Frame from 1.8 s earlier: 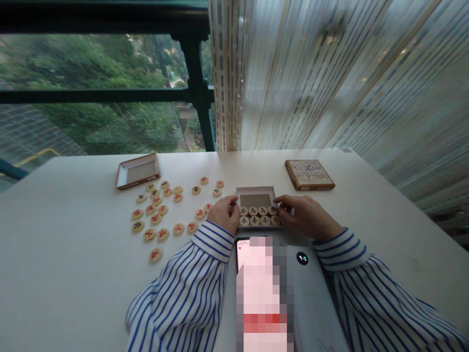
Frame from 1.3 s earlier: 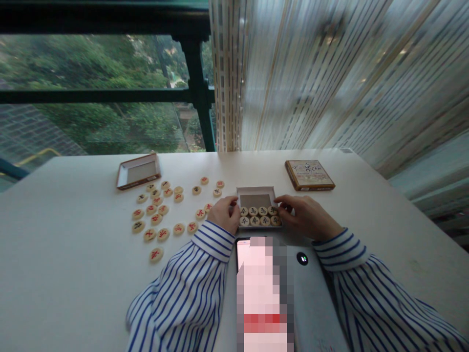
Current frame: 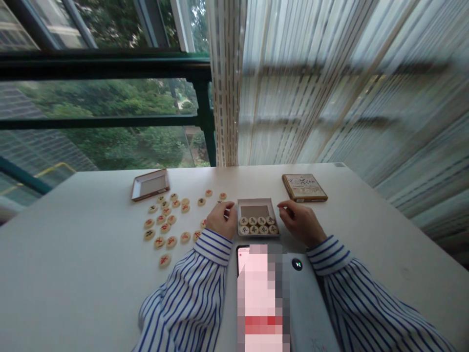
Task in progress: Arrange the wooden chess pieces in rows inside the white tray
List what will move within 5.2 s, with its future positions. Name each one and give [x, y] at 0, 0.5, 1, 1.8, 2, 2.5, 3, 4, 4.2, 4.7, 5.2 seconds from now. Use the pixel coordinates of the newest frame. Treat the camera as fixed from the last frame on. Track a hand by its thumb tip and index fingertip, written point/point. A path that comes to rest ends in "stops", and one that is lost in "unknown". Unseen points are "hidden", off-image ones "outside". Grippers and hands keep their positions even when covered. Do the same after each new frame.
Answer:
round wooden chess piece with black character: [220, 202] [220, 202] [220, 202] [219, 202] [219, 201] [219, 197] [235, 193] [257, 198] stops
left hand: [234, 208]/[235, 205] [220, 189]/[219, 186] [219, 191]/[216, 186] [224, 206]/[218, 207] [223, 204]/[217, 206] [223, 198]/[220, 197] [238, 198]/[236, 192] [264, 206]/[259, 196] [264, 204]/[259, 198] [260, 196]/[261, 196] [258, 196]/[258, 197]
right hand: [282, 209]/[279, 208] [281, 198]/[276, 197] [252, 191]/[250, 194] [250, 197]/[249, 199] [251, 198]/[249, 198] [253, 195]/[251, 196] [260, 194]/[259, 195] [265, 202]/[262, 206] [264, 202]/[262, 207] [265, 202]/[265, 206] [263, 204]/[259, 198]

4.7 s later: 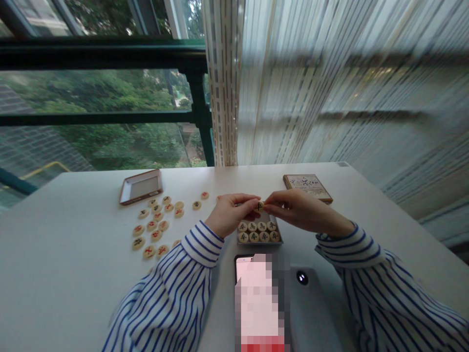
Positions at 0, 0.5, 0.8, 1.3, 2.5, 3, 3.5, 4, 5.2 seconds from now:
round wooden chess piece with black character: [260, 205] [259, 204] [260, 205] [260, 207] [268, 215] stops
left hand: [261, 201]/[262, 200] [258, 200]/[258, 201] [259, 202]/[259, 203] [257, 203]/[260, 204] [235, 208]/[233, 201] stops
right hand: [266, 208]/[266, 212] [264, 210]/[259, 202] [263, 210]/[258, 204] [264, 211]/[258, 205] [269, 216]/[268, 215] [269, 216]/[269, 216] [269, 217]/[269, 216] [271, 214]/[269, 213] [272, 215]/[269, 215]

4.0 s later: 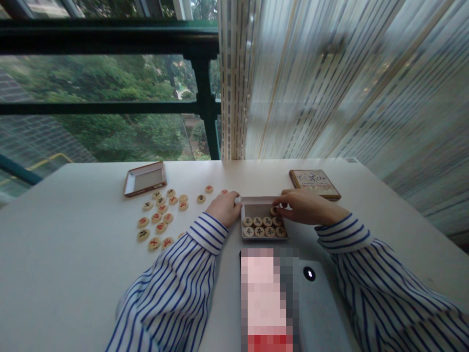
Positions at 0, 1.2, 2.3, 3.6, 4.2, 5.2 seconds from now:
left hand: [240, 204]/[241, 197] [241, 204]/[240, 197] [240, 204]/[241, 197] [240, 194]/[240, 186] [227, 228]/[232, 218] [238, 241]/[245, 229]
right hand: [278, 210]/[275, 209] [279, 211]/[275, 211] [279, 211]/[275, 211] [291, 209]/[281, 204] [293, 218]/[285, 211] [288, 222]/[281, 213]

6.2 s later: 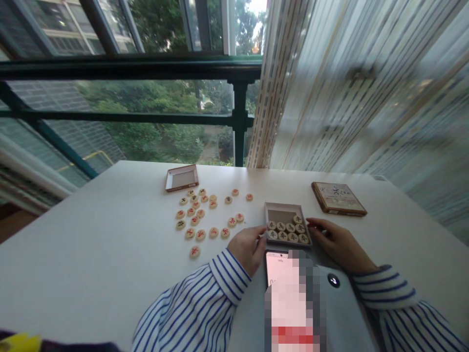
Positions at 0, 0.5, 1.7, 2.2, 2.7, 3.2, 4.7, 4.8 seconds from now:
round wooden chess piece with black character: [190, 194] [190, 194] [190, 194] [190, 194] [190, 194] [190, 194] [179, 191] [177, 191]
left hand: [263, 239]/[268, 229] [261, 234]/[266, 226] [176, 194]/[177, 189] [173, 201]/[176, 197] [175, 203]/[178, 198] [176, 198]/[180, 193] [167, 191]/[171, 188] [168, 191]/[172, 188]
right hand: [312, 229]/[307, 221] [314, 223]/[308, 217] [276, 198]/[269, 195] [246, 196]/[240, 196] [234, 192]/[229, 193] [202, 191]/[202, 190] [179, 193]/[179, 188] [179, 194]/[178, 188]

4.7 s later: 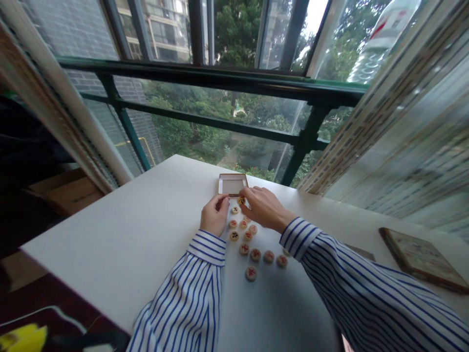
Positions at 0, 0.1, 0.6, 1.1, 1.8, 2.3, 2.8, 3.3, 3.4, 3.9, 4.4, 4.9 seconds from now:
round wooden chess piece with black character: [241, 201] [242, 202] [259, 213] [291, 232] [338, 247] [363, 244] [371, 249] [368, 250] [366, 250] stops
left hand: [229, 199]/[230, 195] [232, 199]/[232, 195] [253, 210]/[253, 207] [288, 230]/[283, 223] [340, 245]/[329, 239] [365, 243]/[350, 237] [370, 243]/[365, 246] [372, 248]/[363, 246] [371, 249]/[362, 246] [375, 253]/[365, 250] [371, 249]/[361, 248] [367, 251]/[360, 249]
right hand: [242, 204]/[241, 198] [244, 205]/[242, 198] [260, 216]/[259, 208] [295, 239]/[290, 228] [345, 258]/[338, 241] [371, 257]/[362, 240] [381, 259]/[370, 246] [379, 258]/[366, 246] [378, 257]/[364, 246] [377, 258]/[362, 248] [372, 257]/[362, 246] [369, 258]/[357, 245]

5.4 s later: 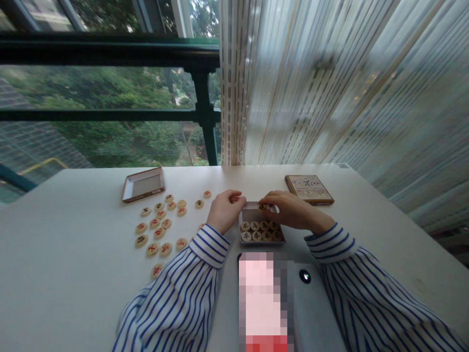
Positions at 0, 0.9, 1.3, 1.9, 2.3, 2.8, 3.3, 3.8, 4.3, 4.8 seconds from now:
left hand: [246, 198]/[244, 194] [242, 204]/[239, 199] [242, 205]/[239, 199] [242, 205]/[239, 198] [242, 205]/[239, 199] [242, 205]/[239, 199] [242, 205]/[239, 199] [241, 203]/[238, 197] [240, 201]/[238, 196] [224, 190]/[223, 185]
right hand: [264, 211]/[257, 207] [264, 216]/[260, 215] [263, 216]/[262, 216] [264, 216]/[260, 216] [265, 217]/[261, 218] [266, 218]/[261, 218] [266, 217]/[262, 219] [269, 205]/[264, 206] [270, 195]/[266, 195] [266, 198]/[262, 198]

